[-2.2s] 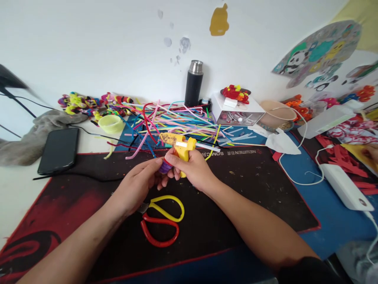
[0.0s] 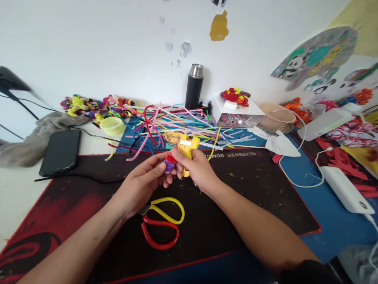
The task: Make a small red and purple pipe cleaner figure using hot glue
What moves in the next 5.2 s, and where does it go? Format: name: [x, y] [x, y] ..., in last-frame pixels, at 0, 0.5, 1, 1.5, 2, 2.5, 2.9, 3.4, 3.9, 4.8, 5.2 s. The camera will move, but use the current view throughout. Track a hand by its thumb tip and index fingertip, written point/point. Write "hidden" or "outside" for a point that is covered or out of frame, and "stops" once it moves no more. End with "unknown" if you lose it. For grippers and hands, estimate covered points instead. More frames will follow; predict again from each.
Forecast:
red and purple pipe cleaner figure: [170, 163] [169, 162] [167, 165] [164, 165] [167, 163] [156, 156] [155, 156] [159, 156] stops
left hand: [170, 162]/[175, 159] [171, 162]/[172, 163] [171, 165]/[171, 166] [175, 168]/[168, 169] [173, 166]/[172, 166] [162, 157]/[157, 150] [161, 158]/[154, 154] [162, 157]/[161, 153] [163, 158]/[161, 154] [163, 157]/[161, 153] [162, 159]/[161, 156]
right hand: [169, 149]/[178, 167] [166, 152]/[173, 164] [164, 156]/[168, 162] [159, 161]/[167, 165] [161, 158]/[168, 162] [166, 152]/[171, 160] [163, 158]/[166, 159] [164, 157]/[168, 159] [164, 157]/[166, 161] [165, 154]/[169, 162] [162, 157]/[171, 165]

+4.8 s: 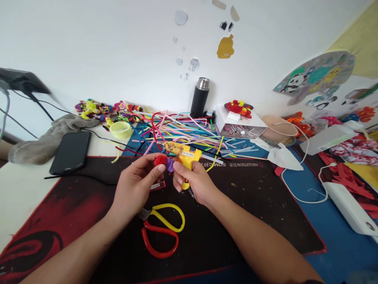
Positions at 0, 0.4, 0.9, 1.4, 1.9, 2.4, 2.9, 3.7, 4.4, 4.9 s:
red and purple pipe cleaner figure: [164, 163] [164, 163] [164, 163] [160, 160] [170, 167] [171, 166] [171, 166] stops
left hand: [169, 163]/[166, 159] [168, 165]/[167, 162] [173, 166]/[170, 161] [167, 160]/[165, 160] [175, 168]/[166, 165] [179, 172]/[171, 165] [179, 173]/[170, 167] [178, 171]/[168, 170] [176, 170]/[166, 172] [175, 169]/[168, 169]
right hand: [171, 161]/[174, 168] [168, 163]/[176, 171] [169, 162]/[180, 179] [177, 156]/[176, 159] [173, 160]/[172, 167] [174, 159]/[172, 163] [173, 160]/[171, 162] [170, 162]/[169, 164] stops

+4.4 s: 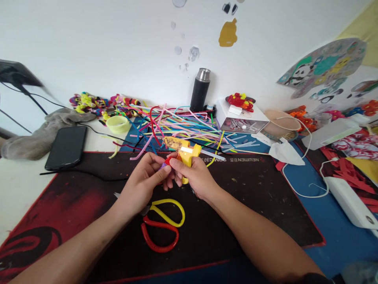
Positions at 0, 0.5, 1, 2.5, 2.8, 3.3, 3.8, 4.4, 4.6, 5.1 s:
left hand: [176, 165]/[166, 167] [174, 164]/[167, 165] [178, 167]/[167, 163] [174, 161]/[167, 166] [178, 166]/[167, 166] [177, 167]/[164, 168] [170, 159]/[169, 163] [172, 164]/[169, 168] [176, 168]/[171, 165] [179, 175]/[169, 165]

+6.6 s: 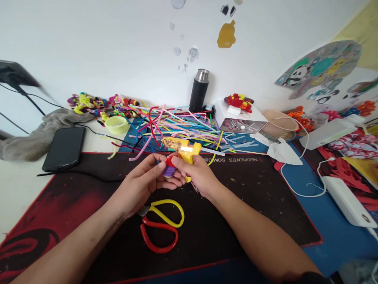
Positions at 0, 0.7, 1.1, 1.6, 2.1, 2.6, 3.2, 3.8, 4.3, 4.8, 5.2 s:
yellow hot glue gun: [186, 151] [191, 148] [191, 148] [187, 152] [183, 156] stops
red and purple pipe cleaner figure: [169, 166] [160, 158] [146, 148] [144, 146] [146, 148] [148, 151] [148, 150] [147, 151] [147, 150] stops
left hand: [171, 164]/[171, 165] [164, 159]/[166, 155] [148, 147]/[147, 146] [144, 147]/[144, 134] [140, 142]/[144, 137] [143, 143]/[148, 142] [143, 143]/[148, 142] [143, 143]/[149, 142] [142, 143]/[148, 141] [140, 141]/[143, 139] [140, 141]/[143, 138]
right hand: [169, 157]/[169, 161] [178, 147]/[171, 155] [181, 147]/[174, 159] [177, 153]/[170, 165] [171, 159]/[170, 173] [169, 160]/[169, 174] stops

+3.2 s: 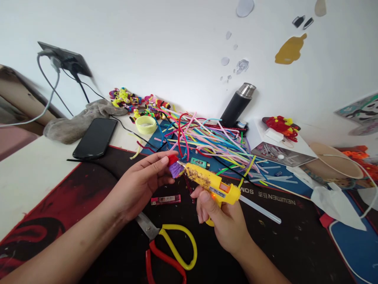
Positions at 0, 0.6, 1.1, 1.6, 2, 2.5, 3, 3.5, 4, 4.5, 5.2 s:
left hand: [174, 158]/[176, 153] [174, 158]/[177, 154] [174, 158]/[176, 153] [172, 155]/[173, 150] [172, 155]/[172, 149] [172, 156]/[173, 150] [174, 156]/[171, 152] [174, 158]/[168, 154] stops
right hand: [201, 189]/[195, 208] [199, 190]/[194, 207] [200, 190]/[194, 205] [200, 187]/[194, 201] [200, 188]/[193, 203] [198, 190]/[193, 204] [200, 193]/[192, 203] [197, 193]/[190, 204] stops

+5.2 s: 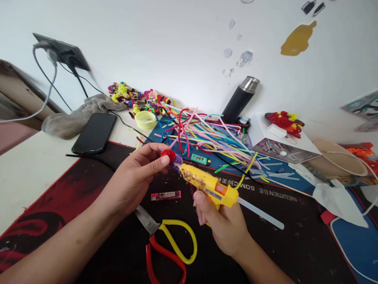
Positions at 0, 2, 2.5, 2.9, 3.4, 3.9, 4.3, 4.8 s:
right hand: [195, 190]/[193, 207] [196, 191]/[190, 208] [195, 192]/[187, 204] [194, 191]/[200, 218] [194, 192]/[200, 219] [194, 191]/[201, 219] [195, 192]/[199, 219] [195, 190]/[194, 214]

